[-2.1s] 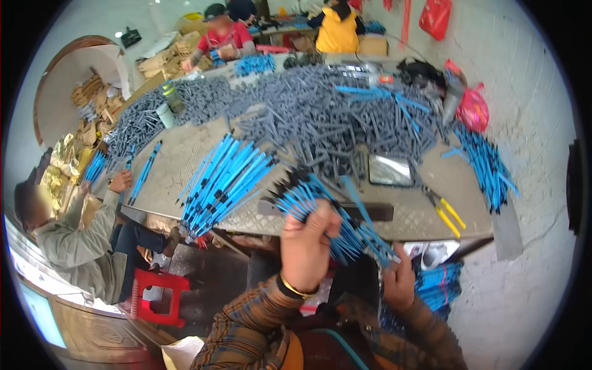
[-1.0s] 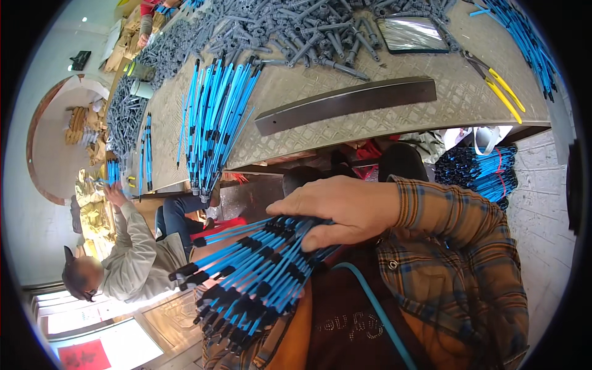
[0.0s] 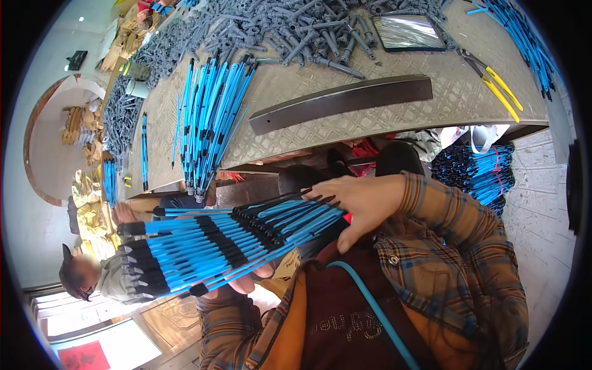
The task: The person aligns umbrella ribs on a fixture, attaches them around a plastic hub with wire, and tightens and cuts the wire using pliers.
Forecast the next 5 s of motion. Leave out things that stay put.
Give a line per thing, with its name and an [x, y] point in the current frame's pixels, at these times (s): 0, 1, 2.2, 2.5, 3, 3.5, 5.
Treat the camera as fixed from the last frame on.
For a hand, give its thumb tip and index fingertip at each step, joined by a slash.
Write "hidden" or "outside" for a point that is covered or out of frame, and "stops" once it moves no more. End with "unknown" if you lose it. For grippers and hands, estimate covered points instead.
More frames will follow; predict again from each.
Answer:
bundle of blue and black umbrella ribs: [231, 242] [271, 123] [297, 128] [298, 135] [293, 148] [290, 148] [297, 147]
thin silver wire: hidden hidden hidden hidden hidden [308, 110] [274, 146]
right hand: [338, 245]/[305, 196] [378, 15]/[379, 13] [404, 19]/[408, 17] [409, 19]/[412, 19] [365, 60]/[360, 53] [340, 118]/[318, 104] [326, 138]/[316, 129]

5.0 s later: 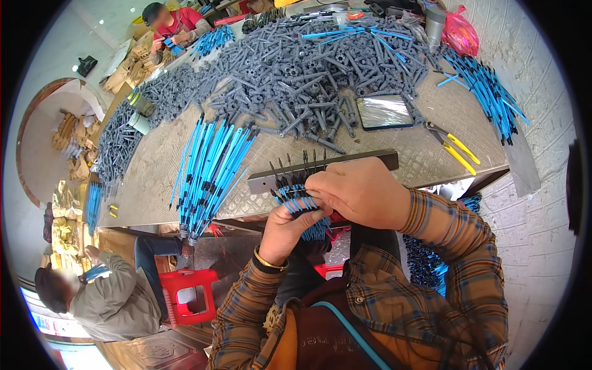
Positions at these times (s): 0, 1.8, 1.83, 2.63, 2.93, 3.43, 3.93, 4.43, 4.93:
bundle of blue and black umbrella ribs: [300, 202] [312, 198] [312, 197] [308, 202] stops
thin silver wire: [294, 198] [306, 194] [306, 193] [303, 199] [304, 196] [304, 196] [304, 196] [308, 202] [308, 205]
thin silver wire: hidden hidden hidden [334, 176] [331, 178] [329, 178] [327, 178] [323, 183] [317, 185]
right hand: [324, 196]/[319, 190] [385, 107]/[387, 105] [386, 107]/[388, 105] [352, 171]/[346, 164] [352, 184]/[343, 178] unknown

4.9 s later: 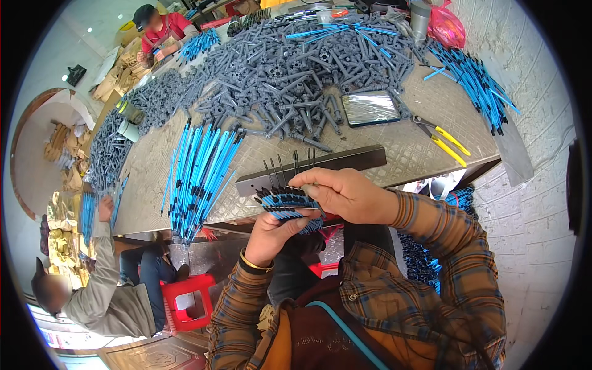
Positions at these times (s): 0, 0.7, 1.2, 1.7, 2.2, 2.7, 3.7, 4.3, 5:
bundle of blue and black umbrella ribs: [287, 203] [290, 205] [288, 208] [285, 207] [285, 207] [283, 206] [282, 210] [282, 213] [278, 216]
thin silver wire: [290, 208] [296, 212] [296, 213] [295, 214] [296, 216] [291, 214] [290, 219] [289, 218] [276, 208]
thin silver wire: [296, 188] [299, 194] hidden hidden hidden hidden hidden hidden [263, 199]
left hand: [305, 222]/[312, 212] [308, 226]/[316, 215] [306, 227]/[314, 216] [306, 227]/[314, 216] [307, 227]/[314, 219] [303, 225]/[310, 217] [304, 230]/[309, 220] [305, 231]/[311, 222] [293, 227]/[301, 219]
right hand: [310, 195]/[293, 185] [310, 200]/[295, 189] [305, 198]/[293, 187] [298, 200]/[279, 189] [298, 203]/[281, 189] [293, 199]/[278, 189] [292, 206]/[278, 195] [284, 205]/[273, 196] [263, 198]/[262, 189]

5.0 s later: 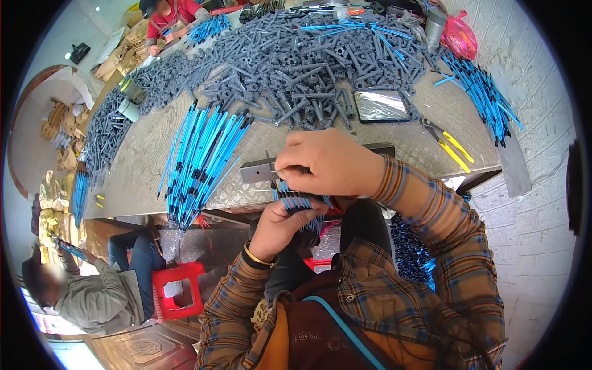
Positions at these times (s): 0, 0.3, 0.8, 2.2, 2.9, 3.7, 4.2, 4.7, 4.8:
bundle of blue and black umbrella ribs: [298, 201] [290, 198] [289, 204] [321, 180] [308, 180] [303, 172] [298, 173] stops
thin silver wire: [296, 192] [287, 188] [287, 201] [314, 174] [305, 176] [300, 172] [297, 173] stops
thin silver wire: [289, 179] [287, 179] [282, 183] [314, 159] [302, 166] [298, 162] [294, 163] stops
thin silver wire: hidden hidden hidden hidden [358, 133] [333, 134] [318, 133] [308, 131] [305, 130]
left hand: [313, 214]/[322, 206] [304, 209]/[312, 201] [305, 226]/[313, 216] [331, 197]/[337, 185] [320, 195]/[328, 185] [315, 189]/[323, 180] [312, 190]/[319, 181] [309, 187]/[317, 179] [307, 186]/[314, 177]
right hand: [290, 178]/[288, 168] [301, 169]/[306, 163] [309, 187]/[318, 180] [396, 101]/[396, 97] [373, 135]/[367, 129] [353, 136]/[342, 129] [336, 133]/[325, 129] [324, 132]/[314, 129] [320, 131]/[310, 128]

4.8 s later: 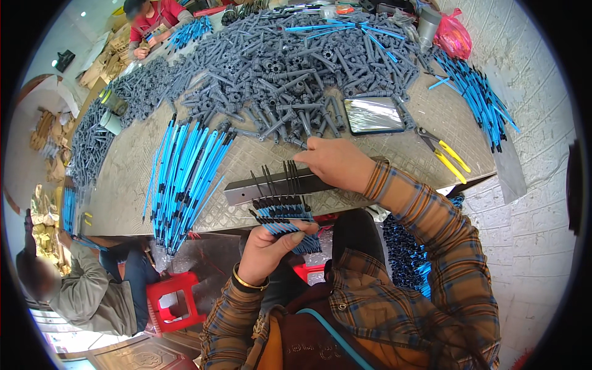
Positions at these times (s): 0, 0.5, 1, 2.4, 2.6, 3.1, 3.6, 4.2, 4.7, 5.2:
bundle of blue and black umbrella ribs: [285, 218] [257, 221] [242, 219] [257, 240] [264, 245] [309, 369] outside [291, 322] [276, 294] [310, 282]
thin silver wire: [283, 218] [257, 220] [240, 213] [247, 248] [255, 254] outside [290, 351] [294, 307] [264, 274] [298, 255]
thin silver wire: [279, 207] [248, 202] [236, 198] [245, 227] [253, 232] outside [296, 347] [295, 304] [268, 265] [296, 259]
thin silver wire: [294, 164] [264, 173] [247, 172] hidden hidden hidden hidden hidden hidden hidden
left hand: [299, 236]/[306, 226] [268, 244]/[279, 239] [248, 242]/[262, 237] [256, 269]/[274, 261] [264, 278]/[280, 274] outside outside [293, 331]/[297, 325] [243, 299]/[237, 286] [256, 206]/[255, 200]
right hand: [312, 165]/[301, 160] [283, 174]/[273, 168] [268, 175]/[261, 171] [285, 207]/[280, 184] [302, 208]/[292, 188] [334, 335]/[324, 329] [339, 366]/[325, 351] [286, 327]/[286, 317] [268, 297]/[267, 297] [300, 287]/[298, 288]

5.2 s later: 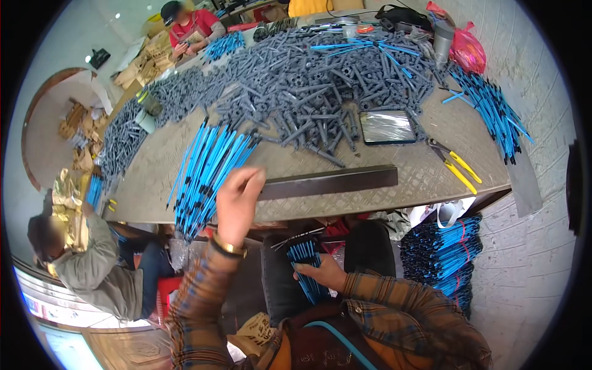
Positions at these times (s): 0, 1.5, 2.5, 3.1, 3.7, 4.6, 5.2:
bundle of blue and black umbrella ribs: [307, 264] [276, 271] [282, 271] [286, 269] [294, 263] [296, 265] [302, 269]
thin silver wire: [298, 237] [268, 245] [275, 249] [280, 245] [285, 239] [288, 241] [293, 244]
gray plastic umbrella hub: hidden [239, 250] [247, 251] [255, 249] [267, 243] [272, 248] [279, 249]
left hand: [260, 178]/[260, 175] [230, 247]/[238, 239] [252, 263]/[250, 245] [260, 260]/[258, 245] [273, 253]/[269, 239] [274, 258]/[274, 241] [280, 262]/[280, 245]
right hand: [297, 267]/[295, 269] [267, 275]/[268, 275] [271, 277]/[274, 277] [277, 272]/[279, 271] [287, 263]/[289, 267] [291, 262]/[289, 272] [295, 268]/[298, 276]

